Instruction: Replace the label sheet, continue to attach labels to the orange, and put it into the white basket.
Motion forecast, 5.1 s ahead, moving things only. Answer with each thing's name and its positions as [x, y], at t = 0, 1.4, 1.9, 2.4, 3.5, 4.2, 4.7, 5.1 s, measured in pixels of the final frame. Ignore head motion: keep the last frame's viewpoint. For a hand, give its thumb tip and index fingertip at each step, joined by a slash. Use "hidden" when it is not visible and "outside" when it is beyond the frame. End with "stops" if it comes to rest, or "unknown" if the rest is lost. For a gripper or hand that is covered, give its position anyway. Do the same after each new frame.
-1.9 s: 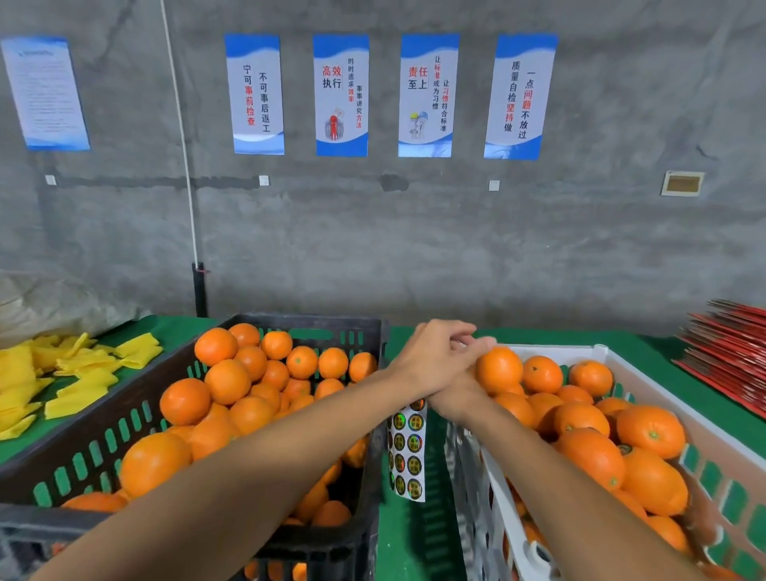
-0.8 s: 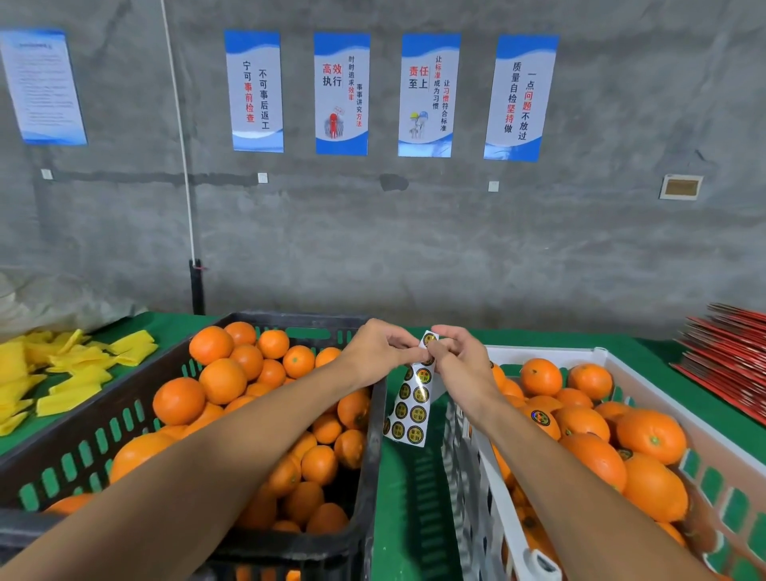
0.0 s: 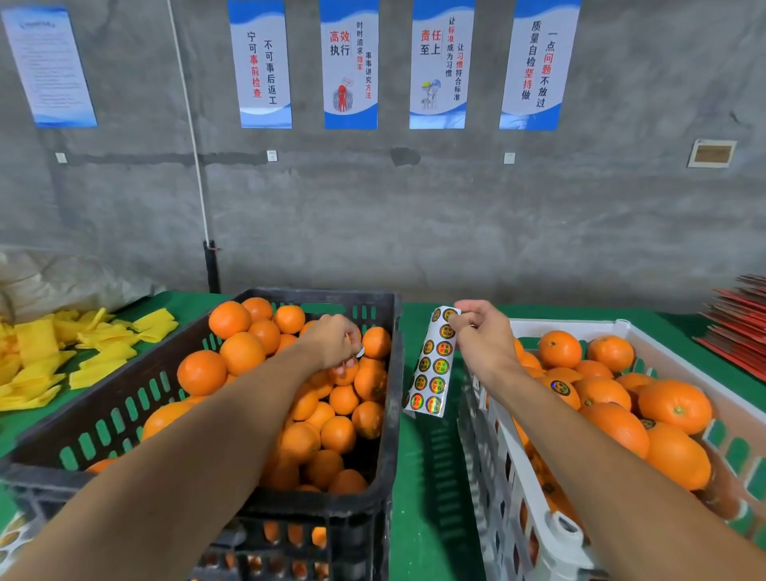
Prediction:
white sheet of round labels: [434, 363] [431, 373] [432, 375] [430, 378] [432, 380] [432, 385] stops
left hand: [351, 345]/[353, 358] [337, 369]/[346, 331] [331, 372]/[348, 329] [341, 375]/[340, 325] [348, 362]/[356, 342] [343, 367]/[360, 337] [342, 351]/[355, 319] [340, 350]/[353, 308]
right hand: [454, 316]/[455, 308] [445, 324]/[447, 313] [443, 323]/[445, 314] [438, 325]/[441, 317] [437, 327]/[439, 321] [434, 329]/[435, 322] stops

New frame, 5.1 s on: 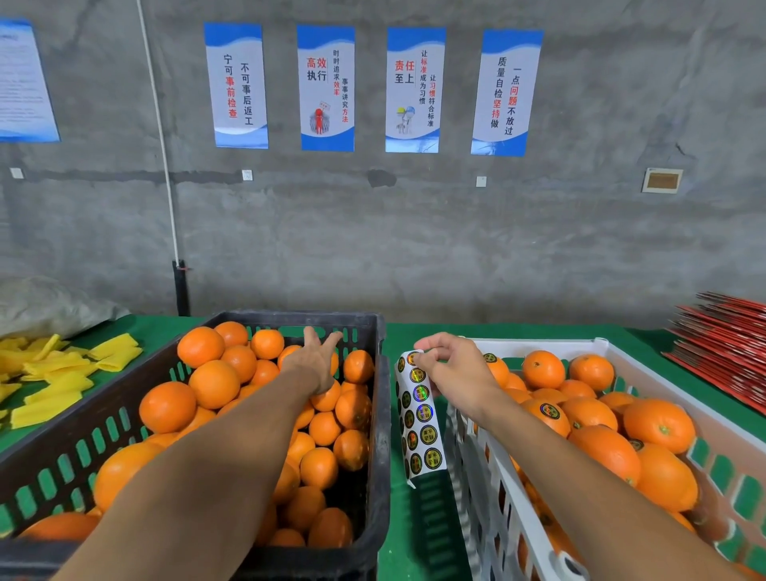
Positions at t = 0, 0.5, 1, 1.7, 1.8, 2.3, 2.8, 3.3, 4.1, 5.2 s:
white sheet of round labels: [420, 416] [420, 422] [419, 436] [420, 415] [424, 413] [424, 413] [425, 406] [420, 407] [427, 412] [422, 414]
orange: [328, 361] [358, 306] [538, 375] stops
left hand: [320, 376]/[333, 330] [369, 319]/[359, 290] [490, 321]/[483, 304] [425, 355]/[426, 351] [423, 355]/[427, 353] [418, 336]/[415, 338] [405, 333]/[408, 336] [414, 337]/[419, 337] [392, 330]/[397, 333] unknown
right hand: [418, 354]/[415, 348] [414, 358]/[409, 353] [424, 369]/[413, 364] [427, 353]/[433, 331] [421, 350]/[430, 330] [414, 355]/[420, 334] [423, 349]/[414, 342] [425, 340]/[412, 344] [429, 345]/[419, 358] [427, 349]/[413, 360]

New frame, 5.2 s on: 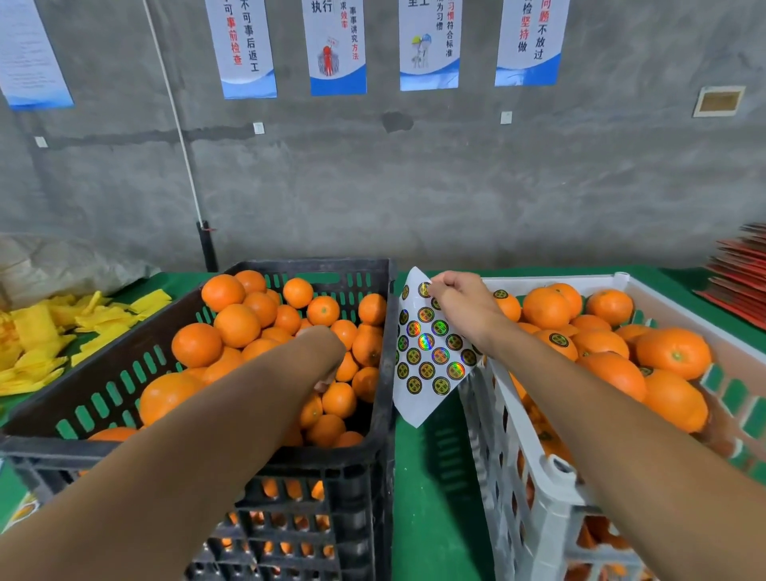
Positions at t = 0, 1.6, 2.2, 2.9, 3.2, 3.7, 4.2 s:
white sheet of round labels: [431, 347] [426, 372] [428, 323] [430, 305] [430, 309] [308, 293] [278, 363]
right hand: [435, 285]/[421, 297] [435, 301]/[425, 295] [447, 269]/[433, 286] [441, 252]/[434, 265] [439, 258]/[435, 272] [327, 286]/[328, 297] [278, 318]/[291, 334]

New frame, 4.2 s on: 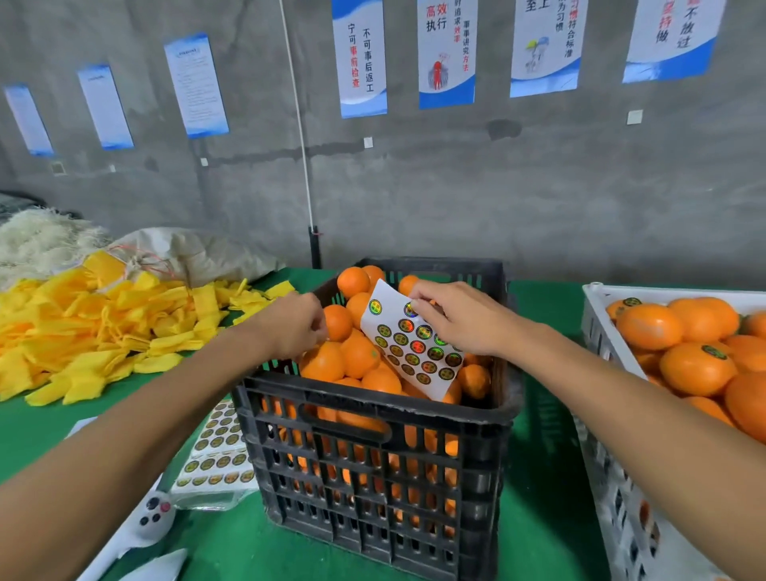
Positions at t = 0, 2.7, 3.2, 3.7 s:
white sheet of round labels: [410, 340] [562, 321] stops
left hand: [320, 330]/[314, 341] [579, 287]/[577, 280] [585, 285]/[588, 281] [570, 277]/[578, 282]

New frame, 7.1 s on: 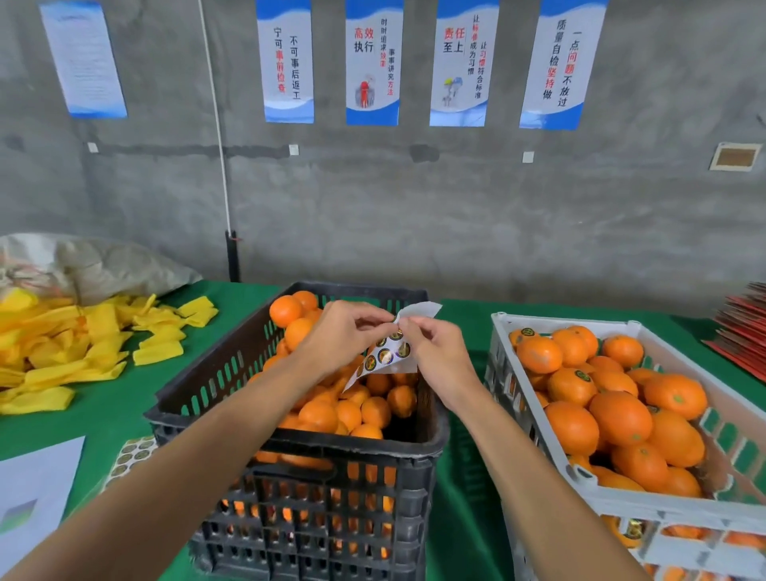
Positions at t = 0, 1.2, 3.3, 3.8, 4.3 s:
white sheet of round labels: [389, 347] [390, 349] [415, 360] [394, 358] [401, 375]
left hand: [393, 326]/[394, 317] [315, 405]/[314, 410] [421, 343]/[427, 333] [408, 326]/[412, 323] [380, 327]/[384, 334]
right hand: [406, 317]/[392, 333] [430, 322]/[420, 338] unknown

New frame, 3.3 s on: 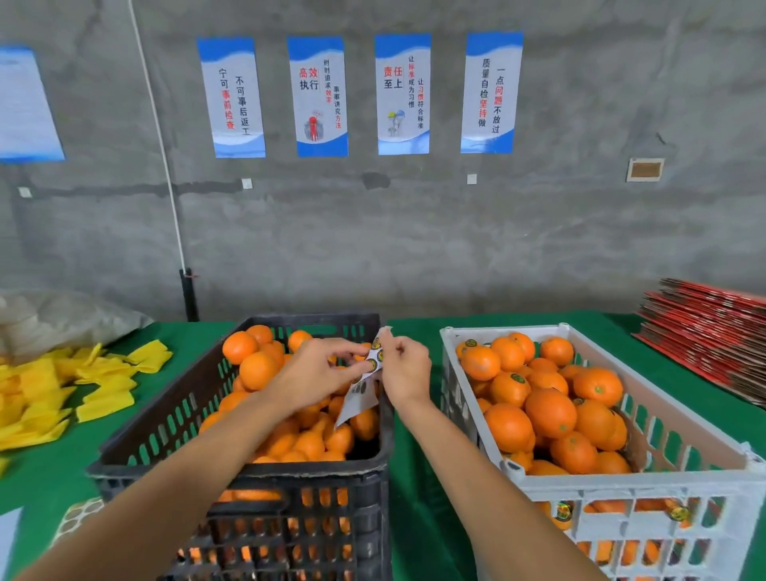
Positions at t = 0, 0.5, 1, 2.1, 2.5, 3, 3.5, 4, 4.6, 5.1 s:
white sheet of round labels: [364, 381] [344, 381] [352, 397] [336, 392] [340, 387] [344, 391] [348, 396] [344, 390] [345, 403] [324, 401]
orange: hidden hidden hidden [253, 422] [280, 375] [469, 346] [601, 464] stops
left hand: [368, 364]/[373, 354] [355, 349]/[359, 345] [329, 352]/[333, 359] [260, 444]/[255, 405] [286, 401]/[277, 359] [478, 375]/[479, 327] [379, 326]/[386, 316] [342, 350]/[349, 339] [334, 346]/[340, 342] [295, 335]/[298, 341]

